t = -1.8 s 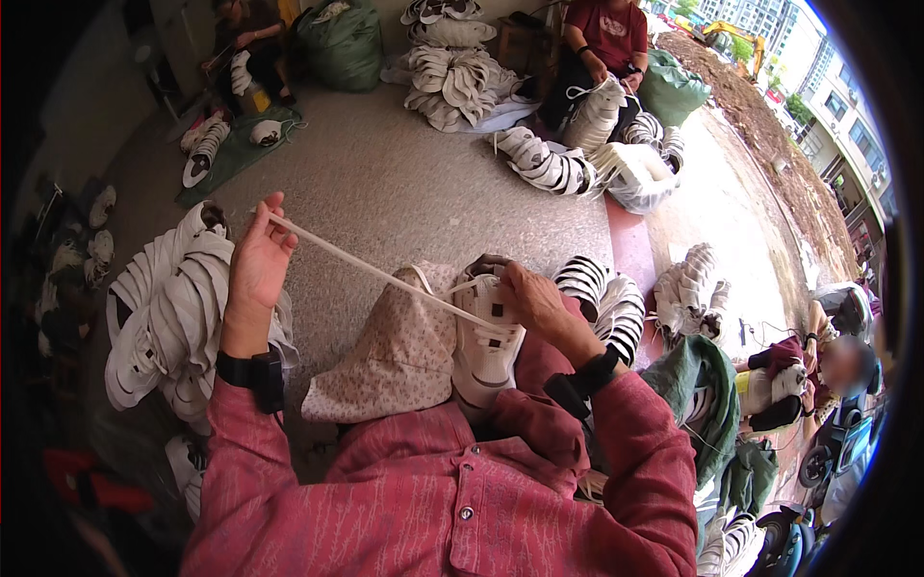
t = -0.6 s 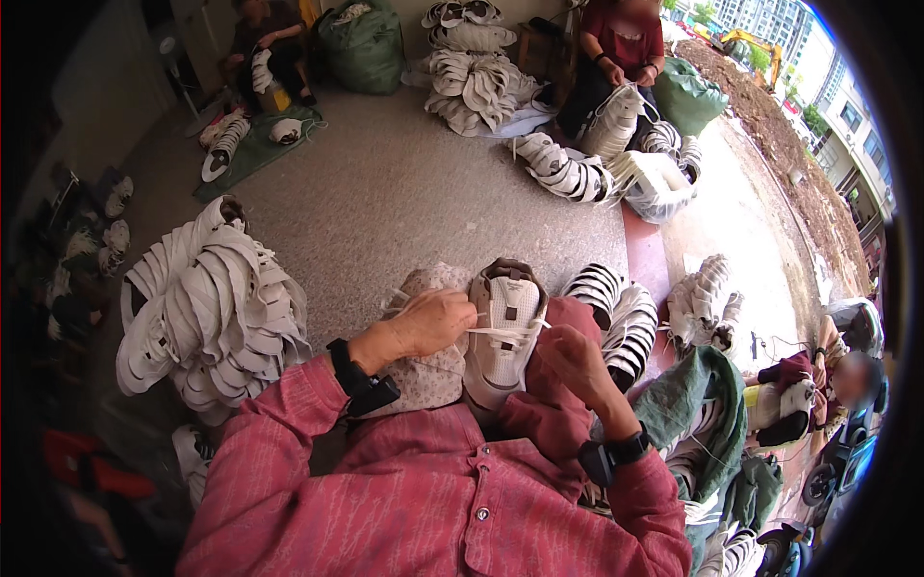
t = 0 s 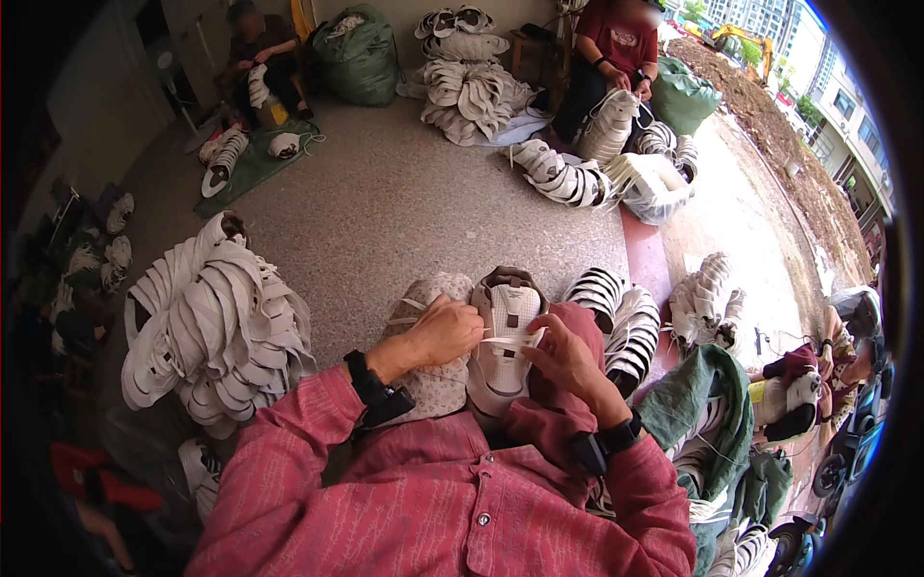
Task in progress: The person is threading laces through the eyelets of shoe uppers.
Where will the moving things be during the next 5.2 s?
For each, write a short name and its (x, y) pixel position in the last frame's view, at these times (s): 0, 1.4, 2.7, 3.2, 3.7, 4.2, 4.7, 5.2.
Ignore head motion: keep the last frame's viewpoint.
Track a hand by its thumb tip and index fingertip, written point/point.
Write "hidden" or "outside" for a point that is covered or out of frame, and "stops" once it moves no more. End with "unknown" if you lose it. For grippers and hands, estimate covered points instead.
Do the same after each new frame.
white shoelace: (505, 342) (480, 342) (546, 321) (531, 339) (479, 324) (541, 335) stops
left hand: (476, 338)/(467, 340) (485, 334)/(489, 313) (510, 336)/(508, 322) (569, 242)/(577, 273) (159, 211)/(168, 209) (474, 314)/(476, 309) (491, 310)/(486, 309) (495, 318)/(498, 308)
right hand: (528, 352)/(533, 333) (502, 330)/(499, 320) (749, 297)/(745, 291) (718, 269)/(700, 254) (589, 329)/(574, 338) (744, 365)/(735, 356) (728, 375)/(725, 356) (638, 359)/(630, 347)

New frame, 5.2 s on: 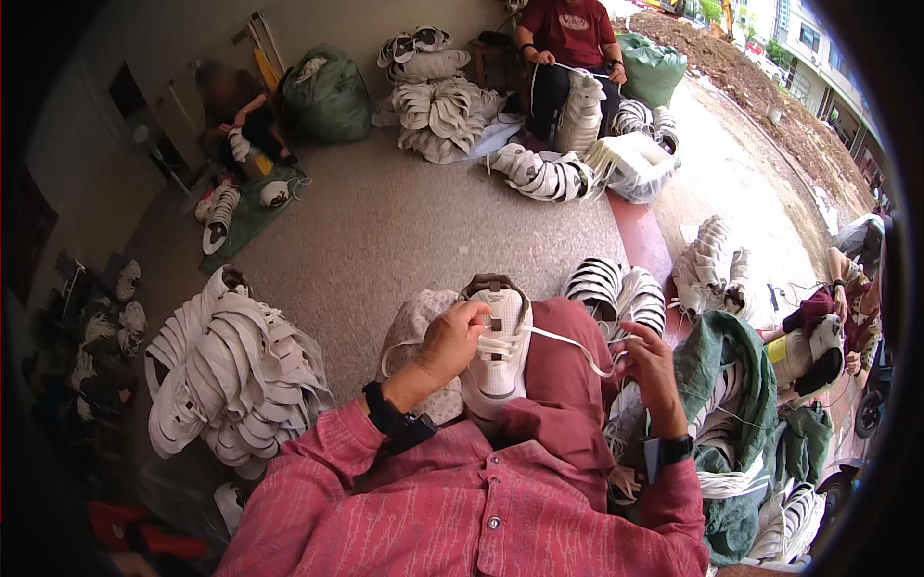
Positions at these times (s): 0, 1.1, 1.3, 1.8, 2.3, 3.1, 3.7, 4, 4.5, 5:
white shoelace: (528, 332) (553, 326) (559, 335) (513, 331) (515, 333) (500, 340) (527, 330) (510, 337) (500, 345) (500, 343)
left hand: (482, 326)/(484, 316) (465, 306)/(468, 300) (478, 318)/(478, 308) (486, 327)/(481, 319) (481, 337)/(475, 308) (491, 327)/(488, 322) (484, 320)/(484, 300) (486, 329)/(497, 275) (489, 331)/(500, 282) (488, 331)/(501, 286)
right hand: (634, 340)/(625, 330) (699, 318)/(696, 322) (704, 359)/(703, 362) (536, 334)/(540, 325) (555, 332)/(561, 331) (517, 335)/(515, 325) (559, 312)/(572, 322) (553, 320)/(550, 311) (519, 334)/(521, 334) (514, 330)/(512, 325)

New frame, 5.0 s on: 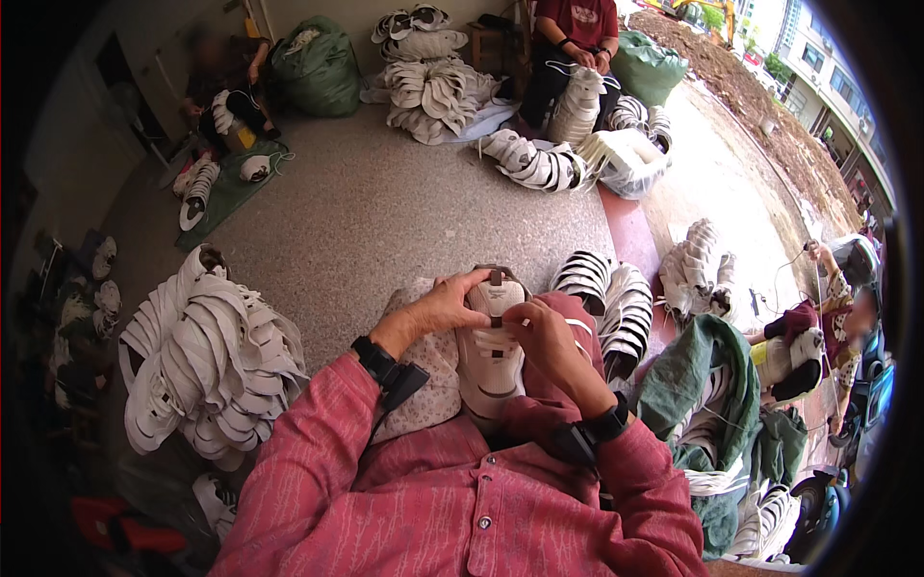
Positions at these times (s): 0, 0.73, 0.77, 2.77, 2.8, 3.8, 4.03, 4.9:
left hand: (486, 325)/(500, 277) (485, 324)/(482, 313) (485, 324)/(482, 313) (484, 315)/(477, 312) (485, 314)/(478, 310) (299, 360)/(307, 370) (288, 348)/(295, 354) (312, 272)/(320, 275)
right hand: (513, 324)/(511, 319) (507, 319)/(508, 310) (507, 320)/(508, 310) (518, 323)/(518, 317) (518, 323)/(520, 319) (578, 312)/(567, 311) (633, 318)/(626, 315) (656, 324)/(649, 324)

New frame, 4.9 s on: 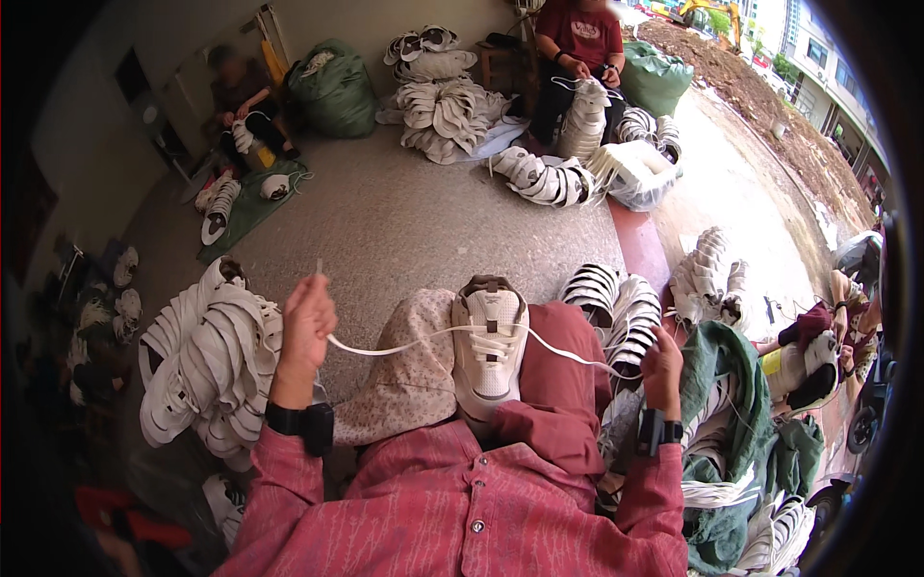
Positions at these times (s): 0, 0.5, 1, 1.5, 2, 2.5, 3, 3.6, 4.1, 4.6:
white shoelace: (488, 332) (508, 339) (517, 344) (519, 336) (459, 319) (477, 321) (493, 339) (476, 343) (474, 349) (468, 347)
left hand: (320, 281)/(328, 284) (513, 311)/(513, 305) (514, 326)/(515, 317) (498, 305)/(498, 300) (349, 268)/(353, 269) (408, 298)/(416, 283) (463, 345)/(468, 353) (462, 329)/(457, 334) (465, 326)/(462, 321) (463, 337)/(481, 312)
right hand: (658, 333)/(651, 333) (535, 339)/(532, 336) (531, 334)/(530, 329) (529, 333)/(523, 317) (542, 315)/(530, 306) (512, 314)/(510, 308) (575, 271)/(571, 261) (492, 325)/(491, 322) (481, 334)/(482, 336) (490, 322)/(485, 317)

